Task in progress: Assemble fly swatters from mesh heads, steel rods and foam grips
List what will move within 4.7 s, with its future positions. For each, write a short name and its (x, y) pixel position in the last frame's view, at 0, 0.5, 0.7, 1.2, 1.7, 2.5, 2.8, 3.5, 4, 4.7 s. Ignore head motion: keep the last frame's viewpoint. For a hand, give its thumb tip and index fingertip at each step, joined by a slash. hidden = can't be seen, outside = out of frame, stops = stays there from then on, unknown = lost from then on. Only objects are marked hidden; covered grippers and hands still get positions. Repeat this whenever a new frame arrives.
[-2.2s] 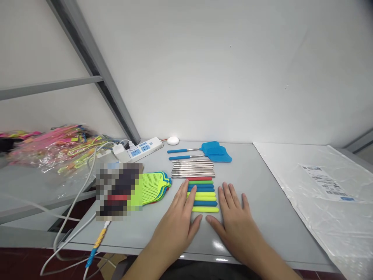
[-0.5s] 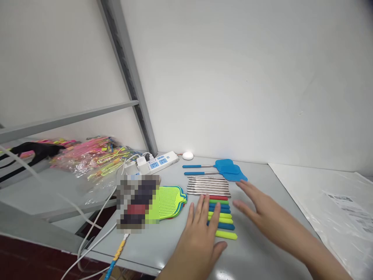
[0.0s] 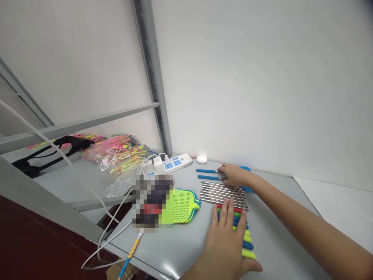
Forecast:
blue mesh swatter head: (245, 169) (253, 170) hidden hidden hidden hidden outside (359, 263) (334, 252) (334, 252)
steel rod: (219, 172) hidden hidden hidden hidden hidden hidden hidden (288, 221) (288, 221)
blue foam grip: (206, 171) (207, 169) (207, 163) (210, 166) (213, 163) (256, 194) (274, 208) (268, 198) stops
blue mesh swatter head: (248, 189) (263, 175) hidden hidden hidden hidden hidden outside outside outside
steel rod with blue grip: (216, 178) (216, 173) (216, 168) (220, 172) (224, 169) (269, 204) (289, 219) (273, 208) (270, 209) (270, 209)
stack of colorful mesh heads: (180, 206) (180, 206) (180, 206) (180, 206) (180, 206) (185, 204) (191, 203) stops
left hand: (272, 267)/(247, 211) (261, 245)/(242, 201) (257, 237)/(240, 196) (257, 233)/(240, 194) (259, 237)/(243, 194) (203, 220)/(200, 194) (204, 214)/(206, 193) (201, 230)/(197, 202) (195, 225)/(192, 202) (198, 228)/(203, 205)
right hand: (226, 181)/(218, 173) (221, 178)/(219, 174) (220, 174)/(220, 172) (226, 175)/(227, 175) (231, 173)/(231, 173) unknown

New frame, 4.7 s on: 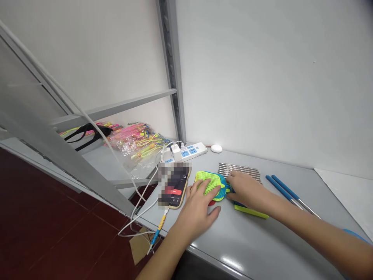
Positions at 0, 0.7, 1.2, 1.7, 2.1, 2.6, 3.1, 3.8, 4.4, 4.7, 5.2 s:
blue mesh swatter head: (351, 234) (351, 234) (351, 234) (351, 234) outside outside outside outside outside outside outside
steel rod: (309, 209) (309, 209) (309, 209) (309, 209) (312, 197) (337, 206) (340, 203) (343, 199) (326, 230) (319, 236) (307, 243)
blue foam grip: (285, 187) (285, 187) (285, 187) (285, 187) (287, 179) (296, 194) (306, 268) (240, 236) (263, 232) (260, 218) (259, 216)
left hand: (218, 208)/(223, 189) (220, 207)/(220, 185) (220, 203)/(218, 183) (219, 198)/(214, 180) (224, 201)/(222, 184) (300, 223)/(298, 200) (300, 273)/(289, 269) (257, 230)/(245, 249) (255, 236)/(258, 237) (250, 217)/(251, 219) (248, 213)/(249, 213)
right hand: (230, 194)/(231, 190) (231, 195)/(232, 189) (293, 204)/(291, 199) (317, 209)/(314, 209) (311, 196)/(314, 201) (334, 211)/(332, 212) (317, 277)/outside outside/(357, 212) (351, 233)/(338, 227) (345, 238)/(337, 234) (340, 249)/(327, 241)

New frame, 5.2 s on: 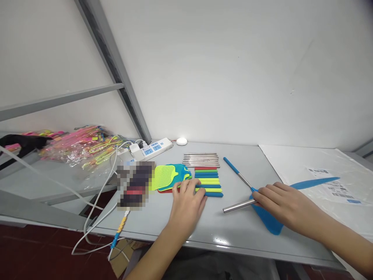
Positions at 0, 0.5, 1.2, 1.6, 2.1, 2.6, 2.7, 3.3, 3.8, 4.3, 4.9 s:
blue mesh swatter head: (313, 183) (317, 188) (249, 251) (206, 247) (208, 247) (172, 237) (175, 230) (165, 181) (165, 176) (166, 177) (168, 177)
steel rod: (241, 205) (240, 208) (324, 169) (273, 200) (294, 218) (335, 191) (288, 179) (183, 158) (173, 184) (177, 177) (174, 171)
left hand: (203, 195)/(205, 195) (206, 201)/(206, 202) (220, 227)/(224, 207) (200, 219)/(201, 209) (205, 235)/(211, 231) (164, 209)/(170, 202) (171, 209)/(177, 200) (143, 190)/(146, 184) (151, 216)/(154, 215) (157, 189)/(154, 172) (160, 194)/(160, 184)
right hand: (262, 202)/(255, 199) (263, 205)/(253, 202) (304, 181)/(289, 190) (257, 202)/(250, 209) (246, 231)/(245, 234) (301, 186)/(298, 197) (259, 194)/(255, 205) (181, 174)/(188, 181) (179, 170)/(172, 171) (187, 171)/(180, 170) (180, 176)/(180, 171)

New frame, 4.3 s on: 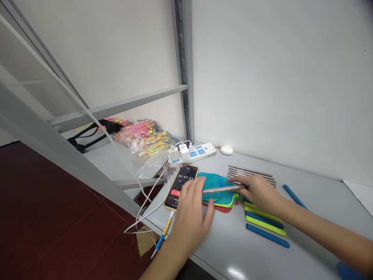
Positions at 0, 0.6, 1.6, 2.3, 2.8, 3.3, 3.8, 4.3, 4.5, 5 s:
blue mesh swatter head: (214, 187) (215, 187) (222, 188) (215, 184) stops
steel rod: (223, 189) (222, 182) (229, 185) (278, 170) (272, 145) (242, 161) (244, 165) (244, 165) (246, 164) (257, 172)
left hand: (208, 200)/(207, 180) (205, 203)/(206, 192) (225, 208)/(222, 190) (223, 207)/(223, 191) (220, 206)/(222, 190) (219, 208)/(222, 191) (220, 208)/(222, 190) (221, 207)/(222, 189) (223, 205)/(225, 188) (241, 175)/(241, 163)
right hand: (238, 187)/(228, 182) (233, 192)/(230, 184) (241, 193)/(241, 191) (292, 172)/(292, 170) (274, 148)/(268, 148) (243, 158)/(241, 160) (248, 163)/(246, 167) (248, 165)/(246, 167) (249, 163)/(250, 166) (270, 176)/(266, 177)

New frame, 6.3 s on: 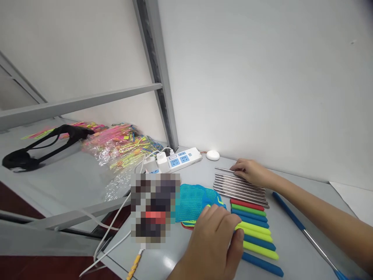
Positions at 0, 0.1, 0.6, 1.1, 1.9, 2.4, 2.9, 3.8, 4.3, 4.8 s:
steel rod with blue grip: (302, 228) (302, 228) (302, 228) (302, 228) hidden outside outside hidden outside hidden
left hand: (237, 234)/(243, 227) (238, 233)/(243, 226) (235, 231)/(242, 227) (239, 232)/(246, 235) unknown
right hand: (235, 171)/(230, 173) (236, 171)/(231, 174) (239, 171)/(234, 176) (280, 188)/(275, 187) unknown

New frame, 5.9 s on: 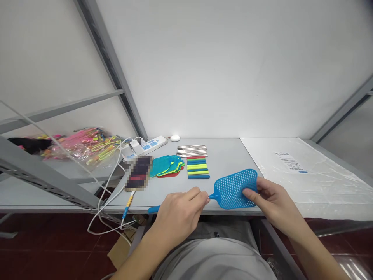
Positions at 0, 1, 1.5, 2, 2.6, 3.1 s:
blue mesh swatter head: (237, 189) (230, 182) (251, 183) (181, 184) (160, 171) (157, 167)
steel rod with blue grip: (175, 205) (176, 193) (177, 206) (175, 205) (155, 199) (148, 200)
left hand: (203, 202)/(204, 204) (198, 191)/(201, 194) (204, 177)/(203, 188) (181, 175)/(188, 165) (156, 173)/(159, 172) (131, 182)/(143, 182)
right hand: (244, 190)/(240, 188) (236, 183)/(231, 180) (258, 178)/(258, 185) (178, 169)/(170, 170) (164, 184)/(153, 161) (154, 179)/(154, 164)

